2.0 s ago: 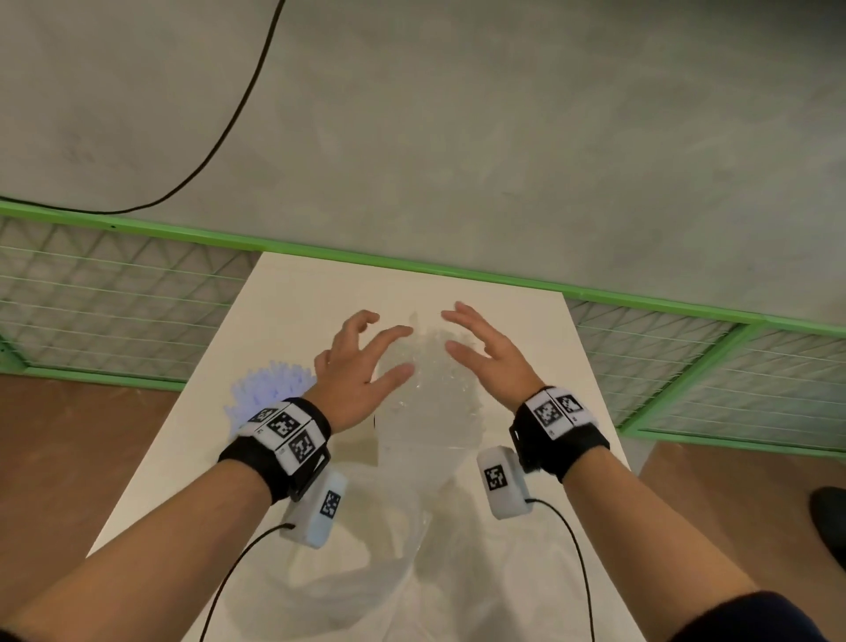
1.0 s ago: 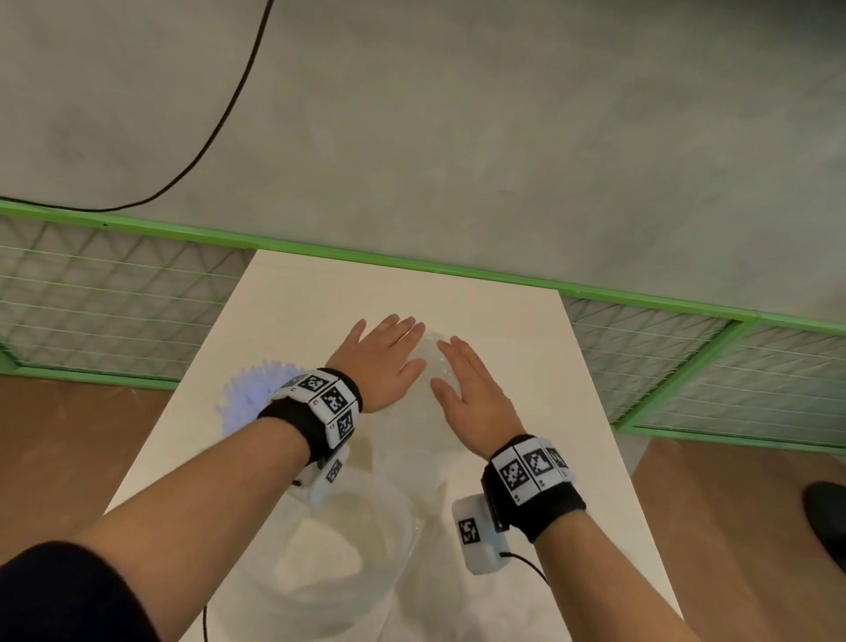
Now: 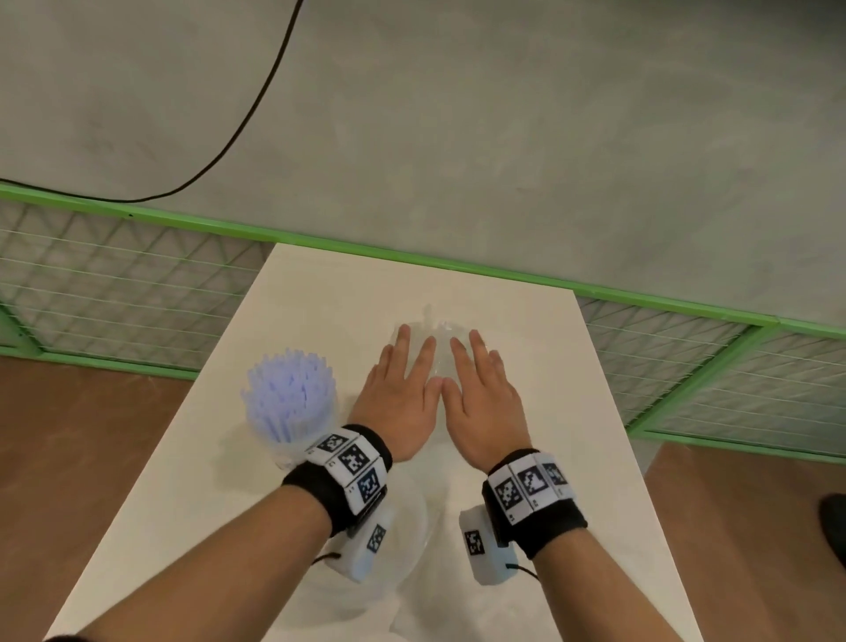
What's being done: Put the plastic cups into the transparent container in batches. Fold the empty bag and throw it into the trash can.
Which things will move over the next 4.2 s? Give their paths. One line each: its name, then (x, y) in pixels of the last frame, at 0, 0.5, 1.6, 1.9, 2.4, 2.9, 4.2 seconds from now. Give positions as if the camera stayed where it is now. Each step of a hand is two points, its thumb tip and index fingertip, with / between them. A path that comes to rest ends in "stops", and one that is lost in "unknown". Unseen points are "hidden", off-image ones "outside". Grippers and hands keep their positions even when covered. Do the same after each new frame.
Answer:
translucent plastic bag: (364, 563) (364, 563) (300, 517) (341, 527) (414, 514) (497, 415) (524, 372)
left hand: (438, 377)/(430, 337) (419, 331)/(409, 291) (273, 529)/(286, 464) (380, 471)/(381, 469) (373, 429)/(394, 419) (365, 346)/(376, 329) (373, 384)/(387, 339)
right hand: (448, 376)/(456, 338) (445, 331)/(456, 303) (434, 478)/(423, 476) (407, 448)/(406, 434) (539, 425)/(530, 404) (695, 373)/(634, 356) (796, 384)/(727, 366)

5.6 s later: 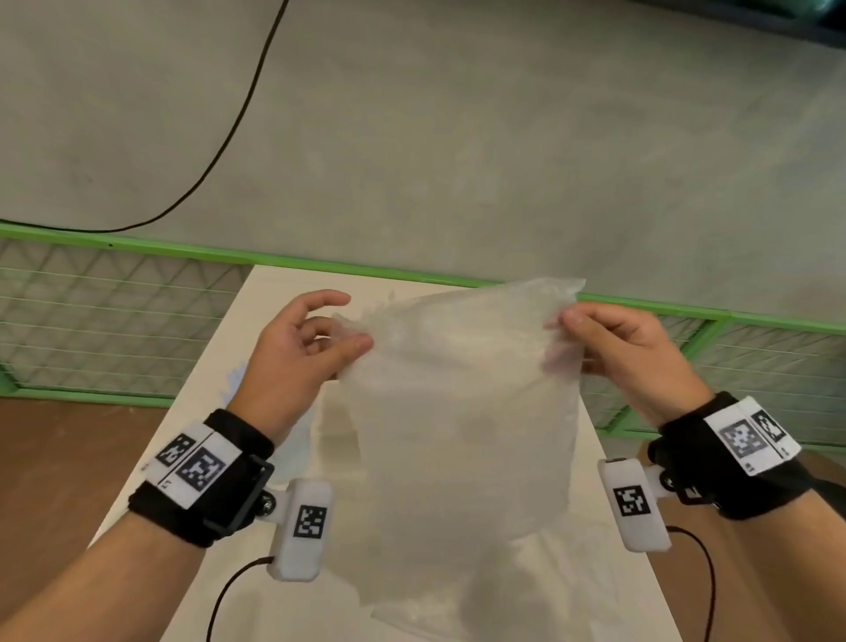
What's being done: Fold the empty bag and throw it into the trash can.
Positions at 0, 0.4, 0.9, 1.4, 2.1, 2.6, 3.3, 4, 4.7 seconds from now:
translucent plastic bag: (463, 424) (482, 349) (460, 404) (457, 405) (457, 372) (445, 356) (438, 393) (441, 405) (446, 426)
left hand: (368, 340)/(355, 301) (411, 412)/(405, 372) (385, 388)/(399, 366) (348, 347)/(381, 330) (367, 404)/(364, 310) (373, 408)/(347, 301) (345, 389)/(342, 346) (373, 405)/(377, 344) (348, 378)/(369, 389)
right hand: (577, 309)/(550, 316) (626, 275)/(599, 278) (566, 391)/(541, 382) (567, 354)/(551, 320) (547, 360)/(536, 289) (565, 342)/(561, 276) (485, 384)/(467, 368) (501, 356)/(487, 334) (546, 354)/(519, 381)

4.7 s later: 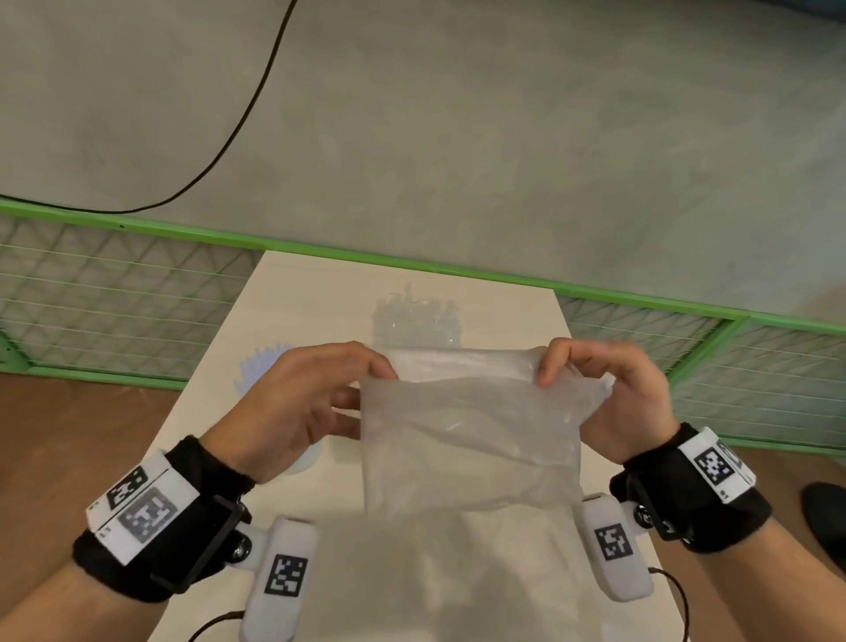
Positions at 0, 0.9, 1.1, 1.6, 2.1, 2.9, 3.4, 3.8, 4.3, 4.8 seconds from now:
translucent plastic bag: (472, 430) (453, 302) (443, 305) (423, 401) (422, 405) (436, 448) (350, 483) (411, 445) (429, 390) (392, 301)
translucent plastic bag with white label: (496, 589) (496, 589) (496, 589) (496, 589) (496, 589) (496, 589) (529, 561) (495, 543) (473, 481) (465, 427)
left hand: (371, 377)/(392, 389) (414, 387)/(396, 298) (432, 383)/(401, 310) (384, 393)/(399, 379) (374, 386)/(390, 358) (416, 458)/(418, 404) (327, 507)/(357, 493) (398, 471)/(418, 448) (458, 427)/(442, 409) (384, 319)/(382, 346)
right hand: (580, 359)/(547, 384) (608, 314)/(537, 299) (479, 353)/(446, 348) (472, 408)/(442, 373) (458, 390)/(444, 359) (466, 439)/(459, 388) (437, 607)/(442, 587) (537, 460)/(524, 457) (558, 386)/(537, 381) (590, 354)/(571, 327)

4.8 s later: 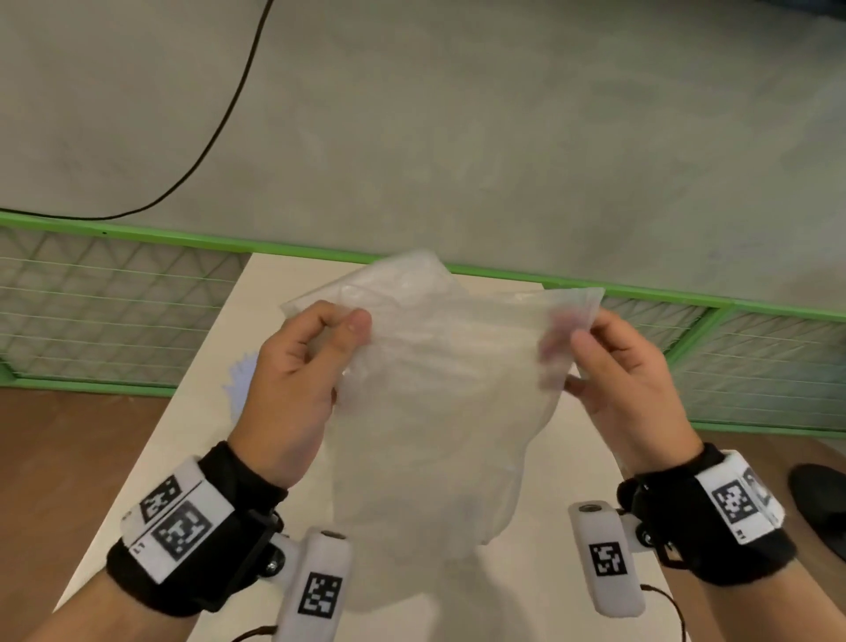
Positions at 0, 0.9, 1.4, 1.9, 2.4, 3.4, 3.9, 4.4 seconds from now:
translucent plastic bag: (377, 298) (370, 406) (379, 368) (384, 293) (397, 415) (435, 430) (410, 379) (364, 386)
translucent plastic bag with white label: (443, 417) (462, 396) (491, 404) (486, 408) (513, 342) (523, 380) (490, 313) (488, 353)
left hand: (369, 316)/(368, 343) (383, 400)/(405, 375) (373, 376)/(391, 373) (406, 401)/(386, 324) (396, 395)/(420, 379) (441, 403)/(465, 408) (431, 404)/(437, 350) (360, 373)/(400, 368)
right hand: (573, 344)/(554, 318) (535, 382)/(510, 371) (564, 362)/(561, 359) (572, 362)/(589, 372) (595, 367)/(589, 272) (591, 420)/(578, 297) (608, 366)/(520, 368) (546, 376)/(519, 357)

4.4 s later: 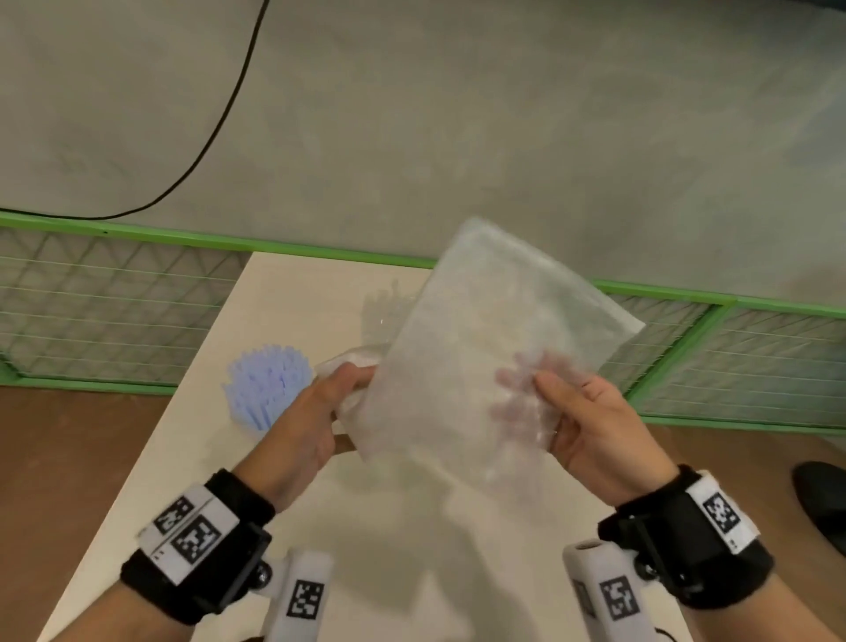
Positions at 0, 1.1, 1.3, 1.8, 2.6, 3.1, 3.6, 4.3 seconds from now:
translucent plastic bag: (360, 384) (385, 430) (403, 509) (389, 423) (354, 387) (390, 462) (374, 416) (341, 421)
translucent plastic bag with white label: (482, 351) (516, 438) (500, 461) (454, 335) (445, 397) (425, 416) (408, 405) (364, 405)
left hand: (355, 371)/(397, 366) (379, 365)/(425, 387) (421, 431)/(462, 449) (412, 383)/(411, 415) (392, 388)/(395, 370) (391, 419)/(425, 395) (375, 411)/(396, 353) (336, 419)/(351, 391)
right hand: (544, 374)/(517, 354) (574, 395)/(604, 412) (564, 399)/(588, 419) (552, 349)/(468, 342) (462, 396)/(453, 371) (462, 402)/(440, 403) (504, 365)/(472, 383) (366, 406)/(381, 361)

